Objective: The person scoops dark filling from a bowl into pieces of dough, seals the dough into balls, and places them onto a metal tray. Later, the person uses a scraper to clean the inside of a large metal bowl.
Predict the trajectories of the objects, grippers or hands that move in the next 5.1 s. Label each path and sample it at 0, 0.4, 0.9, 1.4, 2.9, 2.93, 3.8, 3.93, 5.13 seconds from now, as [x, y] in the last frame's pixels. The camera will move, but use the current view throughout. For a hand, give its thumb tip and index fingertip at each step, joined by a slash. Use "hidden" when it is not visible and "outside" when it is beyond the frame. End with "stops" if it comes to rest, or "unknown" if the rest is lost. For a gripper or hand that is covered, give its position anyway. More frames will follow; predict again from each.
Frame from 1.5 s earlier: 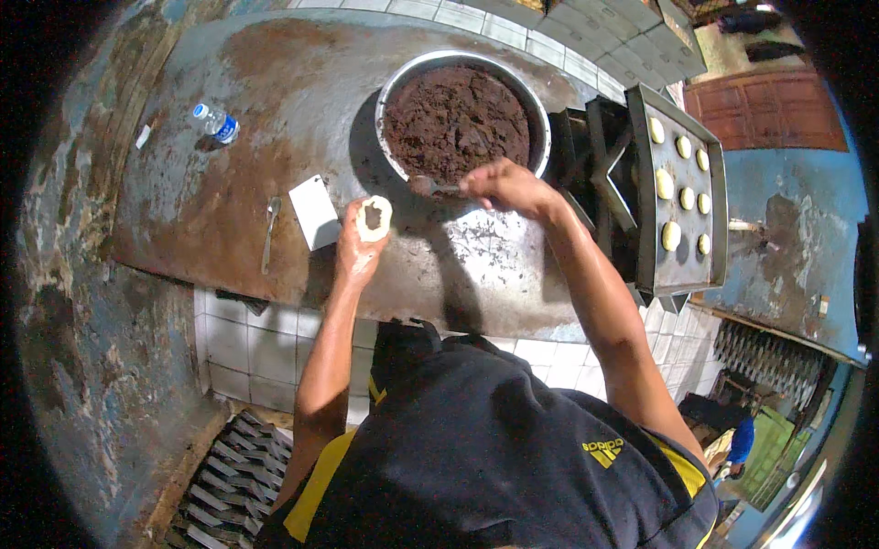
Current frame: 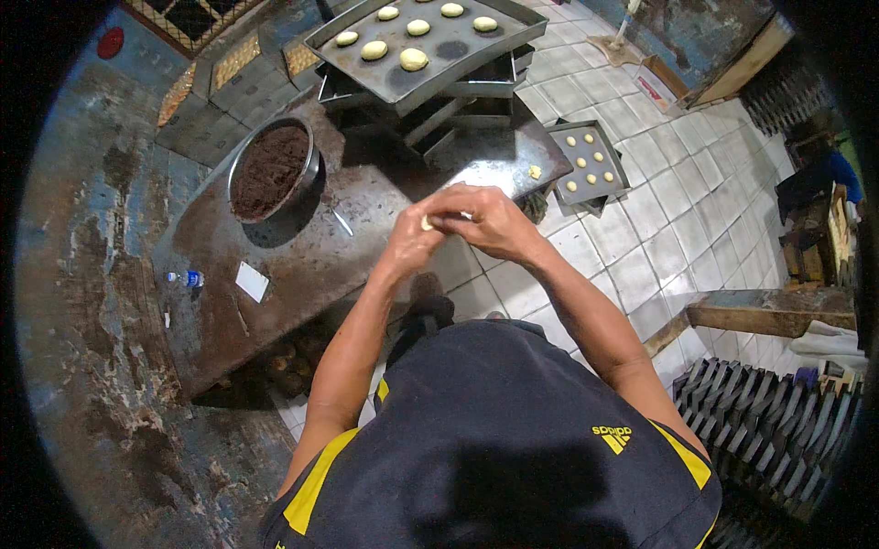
pale dough ball: [429, 221] [401, 127] [451, 44] stops
pale dough ball: [413, 59] [413, 59] [413, 59] [413, 59] [370, 266] [368, 267] [258, 242] [260, 250] [349, 194]
left hand: [455, 214]/[450, 180] [410, 119]/[428, 104] [358, 77]/[350, 62] [342, 80]/[340, 68] [384, 257]/[384, 249] [375, 256]/[374, 248] [265, 235]/[251, 227] [266, 243]/[255, 237] [360, 193]/[356, 182]
right hand: [442, 221]/[432, 208] [424, 122]/[411, 141] [455, 58]/[466, 40] [444, 12]/[458, 27] [364, 256]/[362, 247] [355, 246]/[357, 240] [317, 185]/[323, 182] [307, 190]/[314, 188] [367, 187]/[361, 153]

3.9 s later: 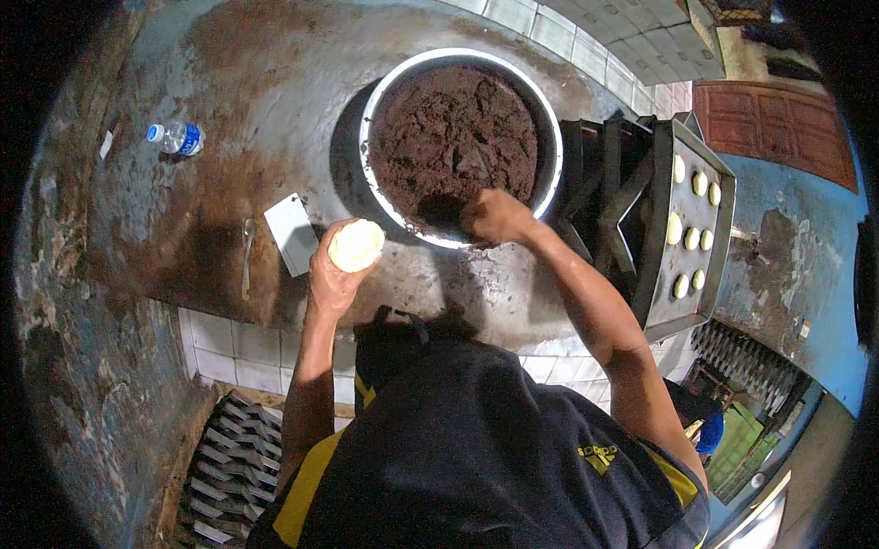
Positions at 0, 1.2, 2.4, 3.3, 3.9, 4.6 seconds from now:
metal spoon: [469, 265] [469, 265] [469, 265] [469, 265] [469, 265] [461, 236]
pale dough ball: [356, 246] [536, 334] [654, 329] [657, 287] stops
pale dough ball: [674, 228] [674, 228] [674, 228] [667, 226] [617, 386] [451, 344]
left hand: [381, 257]/[362, 222] [551, 359]/[552, 335] [646, 353]/[653, 327] [631, 312]/[636, 292] [627, 380]/[613, 379] [471, 358]/[455, 322]
right hand: [471, 220]/[474, 217] [562, 365]/[589, 340] [660, 330]/[657, 315] [672, 225]/[672, 210] [612, 394]/[608, 381] [475, 248]/[474, 240]

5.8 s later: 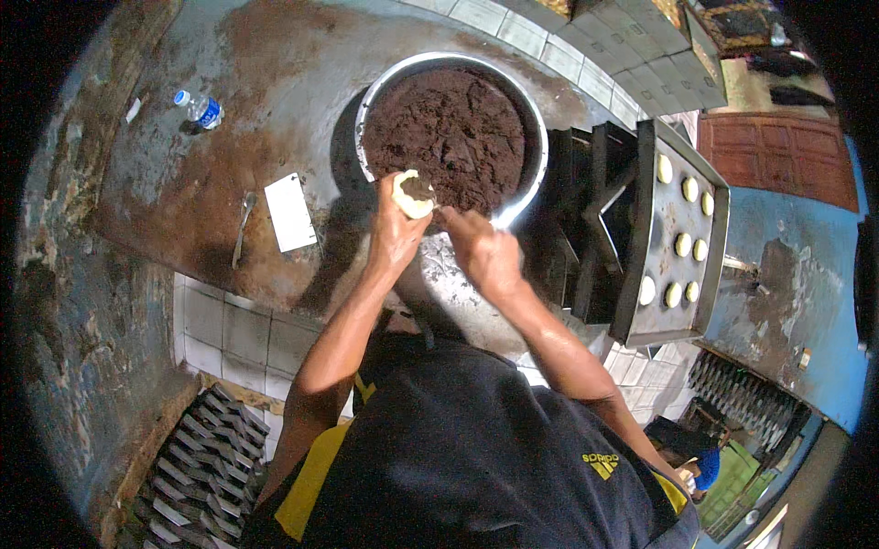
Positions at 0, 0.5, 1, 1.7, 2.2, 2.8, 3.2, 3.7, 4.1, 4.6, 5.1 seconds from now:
metal spoon: [430, 202] [497, 264] [492, 222] [504, 297] stops
pale dough ball: [413, 194] [446, 260] [407, 300] [540, 341] [558, 392] [589, 373] [624, 340] [660, 278] [648, 277] [638, 337] [622, 375]
left hand: [433, 207]/[407, 176] [455, 280]/[451, 244] [428, 314]/[416, 282] [555, 373]/[556, 345] [577, 427]/[598, 387] [614, 406]/[624, 365] [657, 351]/[662, 334] [675, 331]/[673, 266] [670, 296]/[681, 284] [663, 370]/[668, 358] [662, 414]/[661, 395]
right hand: [454, 235]/[449, 215] [504, 281]/[504, 279] [501, 235]/[499, 247] [564, 375]/[593, 354] [575, 414]/[587, 393] [620, 401]/[644, 372] [633, 377]/[663, 365] [693, 296]/[676, 284] [689, 296]/[677, 278] [676, 383]/[676, 357] [670, 409]/[642, 408]

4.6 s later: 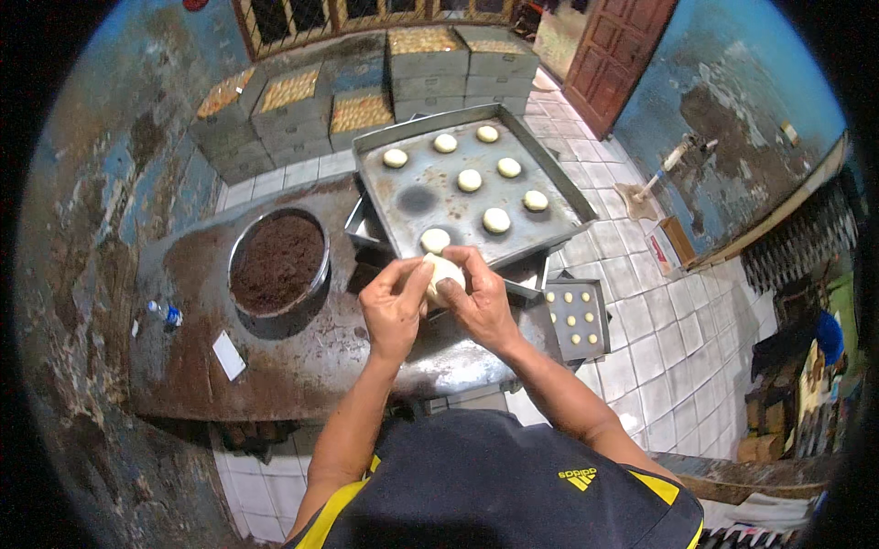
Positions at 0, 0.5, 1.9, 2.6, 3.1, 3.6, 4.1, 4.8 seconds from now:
square metal baking tray: [470, 189] [470, 189] [447, 183] [606, 261] [584, 289] [580, 328] stops
pale dough ball: [496, 220] [496, 220] [509, 220] [608, 316] [559, 335] [568, 338] stops
pale dough ball: [435, 240] [435, 240] [438, 233] [576, 290] [549, 302] stops
pale dough ball: [444, 277] [512, 342] [410, 186] [581, 249] [562, 282] [570, 297] stops
pale dough ball: hidden hidden hidden [524, 185] [524, 185] [524, 185] [524, 185] [550, 209]
left hand: [432, 272]/[429, 259] [501, 314]/[511, 301] [451, 290]/[443, 279] [523, 320]/[517, 299] [514, 334]/[498, 316] [519, 343]/[504, 322] [582, 352]/[582, 338] [513, 231]/[511, 223]
right hand: [445, 268]/[446, 252] [535, 304]/[489, 330] [539, 260]/[530, 273] [601, 338]/[598, 339] [549, 344]/[547, 346] [529, 349]/[525, 349] [595, 239]/[591, 248] [546, 218]/[556, 215]

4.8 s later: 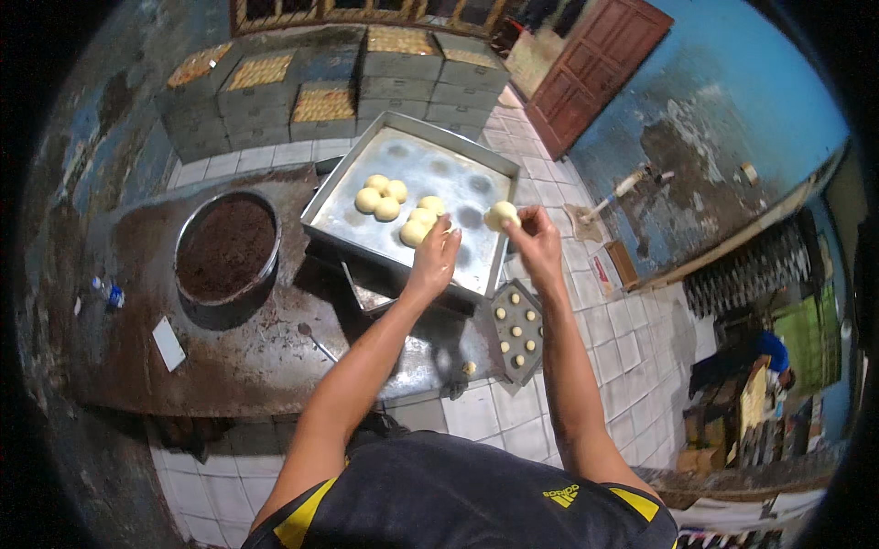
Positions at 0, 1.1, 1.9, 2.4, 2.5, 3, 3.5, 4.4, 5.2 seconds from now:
metal spoon: [317, 342] [315, 337] [238, 306] [218, 306] [238, 321] [249, 336] [261, 350] stops
pale dough ball: [501, 214] [267, 393] [158, 324] [189, 286] [177, 298] [244, 343] [358, 409] [457, 209] [458, 209]
pale dough ball: [431, 234] [431, 234] [431, 234] [431, 234] [431, 234] [431, 234] [431, 234] [431, 234] [436, 285]
left hand: [459, 234]/[456, 226] [284, 404]/[273, 379] [183, 335]/[172, 317] [198, 294]/[186, 277] [197, 306]/[187, 287] [264, 345]/[263, 329] [377, 399]/[377, 380] [382, 245]/[386, 230] [424, 275]/[430, 271]
right hand: [494, 223]/[504, 221] [325, 345]/[329, 342] [230, 295]/[235, 297] [215, 324]/[208, 313] [231, 332]/[227, 320] [272, 357]/[263, 325] [368, 400]/[367, 386] [455, 210]/[470, 196] [450, 287]/[457, 270]

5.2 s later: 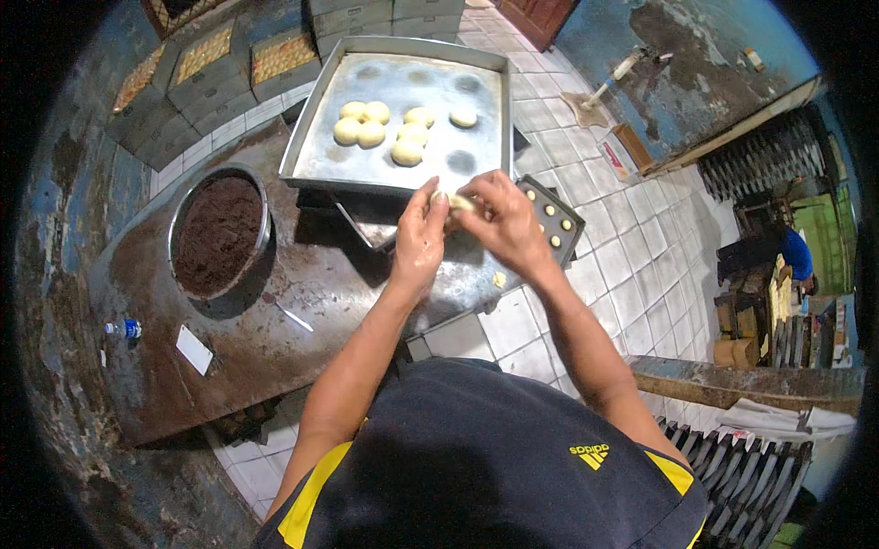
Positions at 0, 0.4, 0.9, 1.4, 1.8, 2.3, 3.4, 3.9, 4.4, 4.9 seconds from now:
metal spoon: [290, 313] [290, 313] [284, 302] [247, 283] [220, 269] [305, 283] [303, 306] stops
pale dough ball: [455, 203] [412, 311] [284, 365] [185, 337] [197, 290] [267, 288] [441, 334] [435, 310] [436, 214] [460, 168]
left hand: [439, 196]/[445, 190] [393, 290]/[404, 291] [288, 367]/[273, 352] [192, 335]/[176, 326] [203, 288]/[185, 282] [272, 308]/[253, 276] [442, 342]/[440, 329] [427, 288]/[453, 285] [430, 213]/[409, 187] [376, 167]/[370, 141]
right hand: [471, 204]/[476, 183] [413, 314]/[408, 296] [293, 321]/[299, 316] [230, 270]/[234, 267] [212, 278]/[212, 276] [281, 293]/[288, 266] [462, 328]/[455, 314] [466, 303]/[480, 282] [444, 189]/[446, 192] [449, 171]/[454, 144]

